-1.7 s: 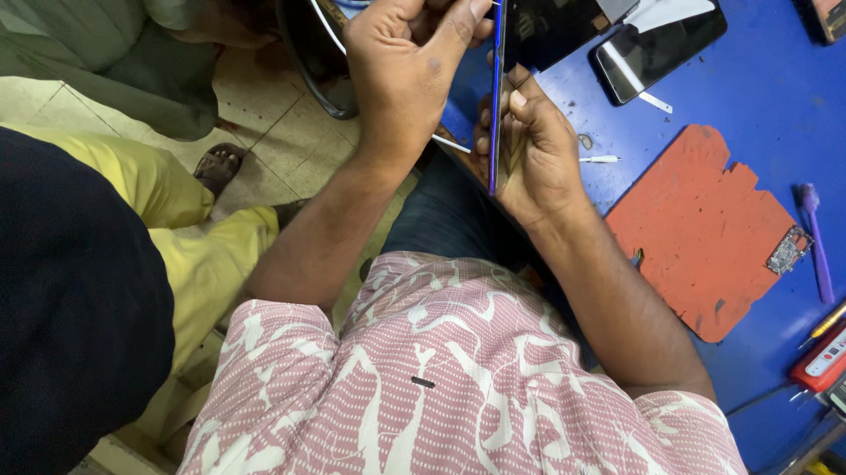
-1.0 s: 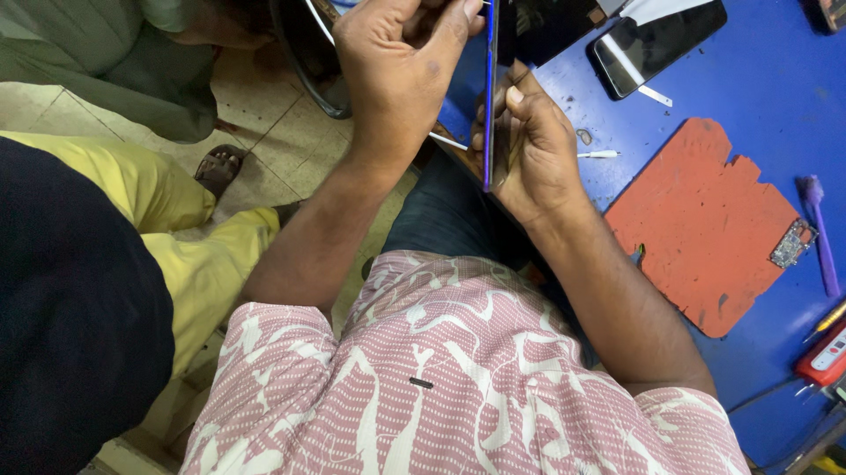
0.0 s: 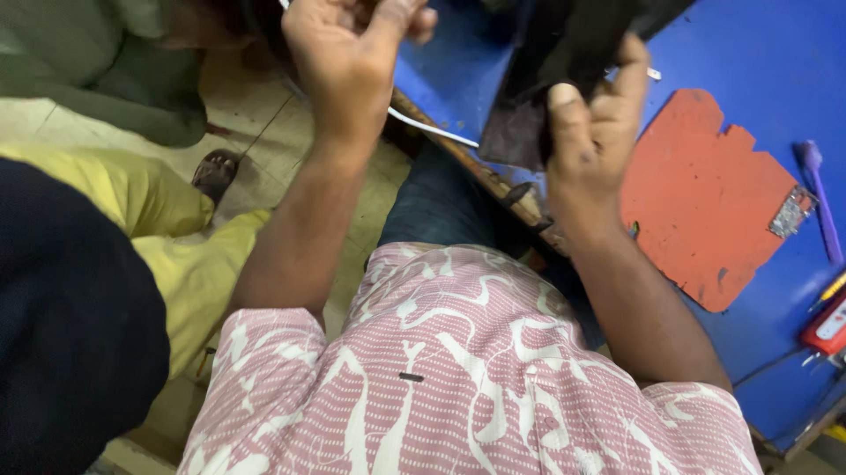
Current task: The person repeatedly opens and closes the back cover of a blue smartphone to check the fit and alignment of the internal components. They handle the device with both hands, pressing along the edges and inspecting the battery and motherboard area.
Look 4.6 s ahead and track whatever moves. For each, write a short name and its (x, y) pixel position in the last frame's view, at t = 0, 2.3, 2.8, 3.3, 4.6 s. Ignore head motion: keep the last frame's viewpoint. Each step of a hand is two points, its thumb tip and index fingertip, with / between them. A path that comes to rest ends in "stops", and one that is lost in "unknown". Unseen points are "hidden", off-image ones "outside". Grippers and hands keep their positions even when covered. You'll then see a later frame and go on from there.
blue Vivo smartphone: (555, 66) (728, 158) (698, 126) (667, 110) (698, 103)
right hand: (559, 90)/(612, 26) (766, 151)/(797, 118) (626, 183)/(734, 110) (625, 177)/(665, 140) (627, 188)/(653, 167)

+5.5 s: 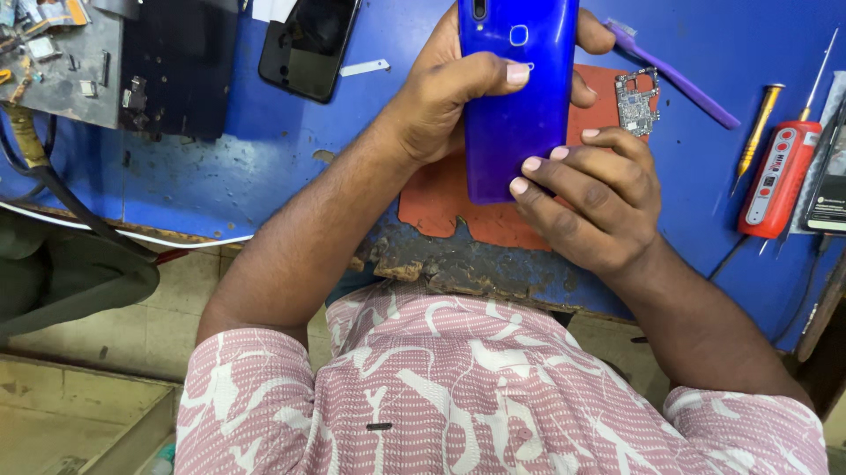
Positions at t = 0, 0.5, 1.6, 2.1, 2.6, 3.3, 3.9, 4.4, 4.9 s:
blue Vivo smartphone: (517, 86) (515, 84) (530, 60) (525, 80) (525, 73) (565, 58) (534, 51) (609, 91) (624, 96)
left hand: (515, 73)/(569, 15) (522, 71)/(563, 28) (507, 7)/(504, 20) unknown
right hand: (514, 193)/(515, 186) (511, 178)/(510, 177) (576, 125)/(612, 44) (582, 117)/(623, 50) (560, 132)/(587, 61) (570, 132)/(571, 75) (578, 115)/(590, 79) (577, 132)/(663, 77) (577, 140)/(683, 95)

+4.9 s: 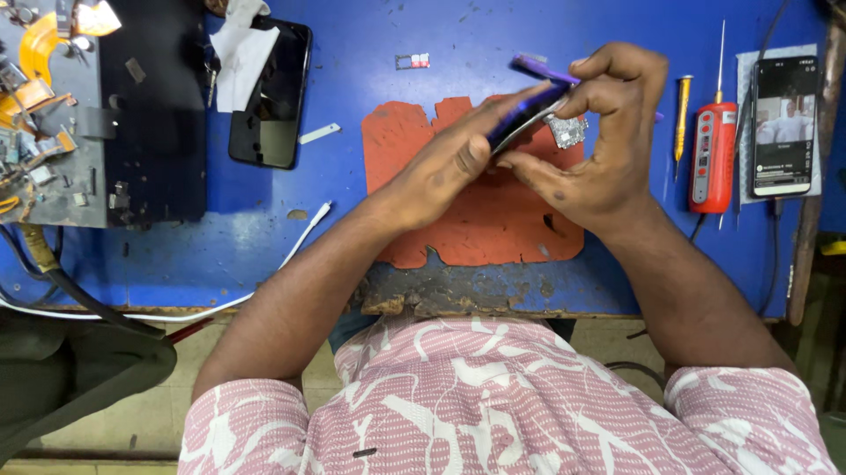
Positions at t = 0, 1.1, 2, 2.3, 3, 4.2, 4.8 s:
blue Vivo smartphone: (524, 113) (353, 77) (355, 71) (379, 79) (486, 111) (490, 77) (495, 87)
left hand: (465, 154)/(527, 92) (267, 35)/(335, 20) (271, 42)/(356, 17) (308, 37)/(393, 22) (443, 97)/(496, 70) (429, 76)/(424, 53) (438, 82)/(436, 60)
right hand: (504, 156)/(573, 104) (485, 152)/(522, 116) (483, 159)/(506, 146) (493, 155)/(514, 151) (504, 122)/(547, 62) (530, 108)/(551, 75) (530, 108)/(537, 85)

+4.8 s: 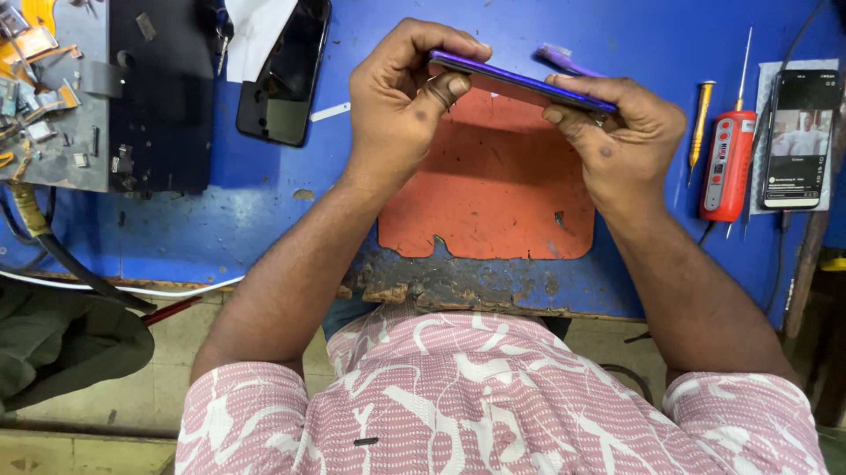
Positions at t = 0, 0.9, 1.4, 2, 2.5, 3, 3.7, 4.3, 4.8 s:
blue Vivo smartphone: (522, 83) (521, 87) (517, 80) (508, 90) (509, 120) (502, 125) (501, 123) (497, 121) (505, 86)
left hand: (465, 74)/(467, 51) (476, 73)/(472, 41) (467, 69)/(463, 42) (467, 84)/(455, 56) (485, 113)/(478, 90) (482, 120)/(484, 107) (478, 119)/(488, 105) (481, 119)/(491, 106) (475, 76)/(444, 25)
right hand: (553, 107)/(563, 84) (550, 104)/(570, 91) (538, 103)/(565, 83) (532, 116)/(551, 91) (511, 134)/(539, 114) (512, 128)/(524, 117) (517, 129)/(523, 117) (515, 127)/(524, 117) (518, 116)/(540, 104)

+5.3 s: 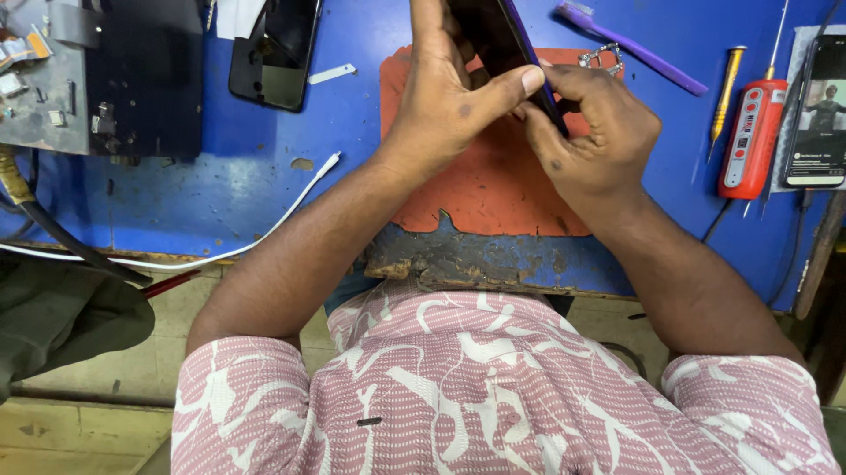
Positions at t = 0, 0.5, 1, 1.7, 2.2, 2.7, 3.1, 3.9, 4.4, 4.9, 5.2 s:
blue Vivo smartphone: (509, 46) (520, 59) (533, 66) (552, 88) (547, 76) (542, 72) (562, 115) (493, 34) (609, 65) (618, 50) (617, 55)
left hand: (531, 74)/outside (551, 95)/outside (572, 102)/outside (548, 131)/(564, 15) (527, 104)/(571, 21) (543, 94)/outside (535, 122)/(603, 54) (486, 7)/outside outside (553, 151)/(617, 78) (558, 150)/(620, 74)
right hand: (526, 100)/(548, 77) (581, 69)/(611, 5) (580, 78)/(610, 16) (607, 90)/(594, 67) (597, 89)/(588, 82) (583, 89)/(584, 85) (595, 79)/(596, 99) (520, 151)/(543, 62) (660, 47)/(668, 25) (665, 42)/(676, 41) (659, 42)/(672, 41)

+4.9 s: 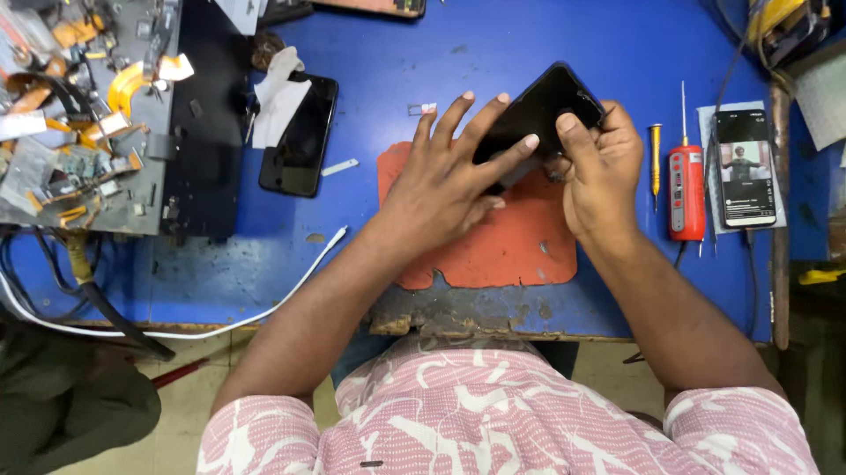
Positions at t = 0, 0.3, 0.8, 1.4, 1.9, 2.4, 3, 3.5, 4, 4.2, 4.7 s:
blue Vivo smartphone: (535, 125) (535, 129) (532, 157) (481, 142) (437, 119) (452, 115) (510, 84) (570, 103) (465, 104) (466, 114) (460, 122)
left hand: (502, 204)/(535, 144) (504, 202)/(534, 141) (371, 64)/(387, 30) (497, 180)/(464, 72) (390, 89)/(464, 92) (446, 120)/(459, 89) (456, 139)/(397, 47) (447, 139)/(412, 73) (480, 177)/(424, 62) (480, 179)/(431, 65) (482, 170)/(433, 69)
right hand: (568, 118)/(577, 116) (563, 118)/(574, 117) (555, 122)/(561, 116) (516, 151)/(523, 118) (517, 142)/(525, 113) (460, 196)/(484, 148) (495, 168)/(542, 105) (502, 174)/(578, 95) (474, 189)/(498, 122) (470, 192)/(483, 126) (464, 200)/(473, 128)

